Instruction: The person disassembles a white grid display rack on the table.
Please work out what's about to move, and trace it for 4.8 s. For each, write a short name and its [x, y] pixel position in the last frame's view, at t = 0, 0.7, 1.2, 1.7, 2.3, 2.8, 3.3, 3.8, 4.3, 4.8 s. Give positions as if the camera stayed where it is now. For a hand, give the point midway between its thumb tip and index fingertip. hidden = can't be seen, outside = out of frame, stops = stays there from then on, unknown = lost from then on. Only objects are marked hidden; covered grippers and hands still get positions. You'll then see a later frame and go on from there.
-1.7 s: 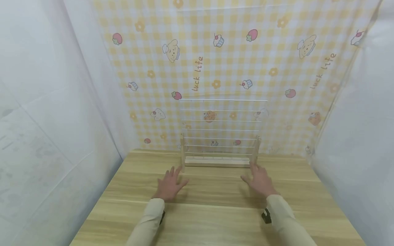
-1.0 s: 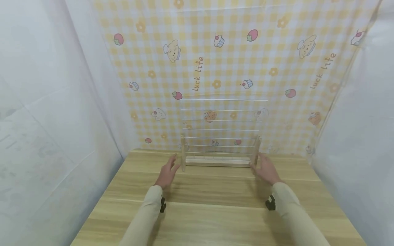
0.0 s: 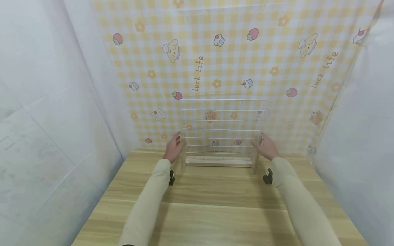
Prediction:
white wire grid panel: [222, 133] [222, 133] [219, 136] [215, 138] [211, 140] stops
wooden rack stand: [219, 161] [219, 162] [217, 165] [214, 167] [212, 170] stops
left hand: [179, 136] [181, 137] [177, 144] [175, 147] [173, 155] stops
right hand: [256, 137] [256, 140] [254, 141] [251, 141] [247, 140] [241, 135] [228, 128] [222, 127] [220, 125] [223, 124]

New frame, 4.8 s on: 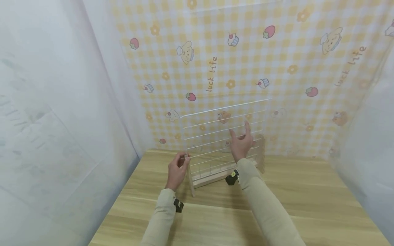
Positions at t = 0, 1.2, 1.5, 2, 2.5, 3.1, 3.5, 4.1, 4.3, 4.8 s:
white wire grid panel: [225, 140] [227, 130] [229, 124] [229, 113] [239, 111] [257, 123] [269, 143] [284, 166] [288, 171] [294, 184]
right hand: [237, 125] [240, 113] [244, 109] [245, 95] [255, 89] [273, 102] [275, 119] [278, 142] [280, 146] [282, 160]

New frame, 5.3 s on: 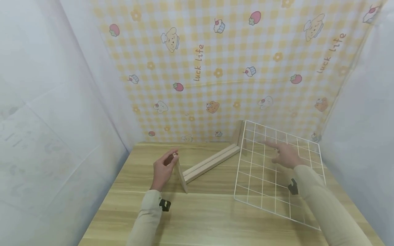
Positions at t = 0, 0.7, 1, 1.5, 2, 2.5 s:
white wire grid panel: [280, 171] [276, 179] [274, 181] [271, 183] [268, 184] [266, 182]
wooden rack stand: [213, 163] [208, 165] [207, 166] [204, 166] stops
left hand: [175, 154] [174, 163] [174, 168] [176, 175] [183, 182] [195, 186]
right hand: [268, 152] [263, 161] [261, 163] [256, 168] [253, 169] [248, 167]

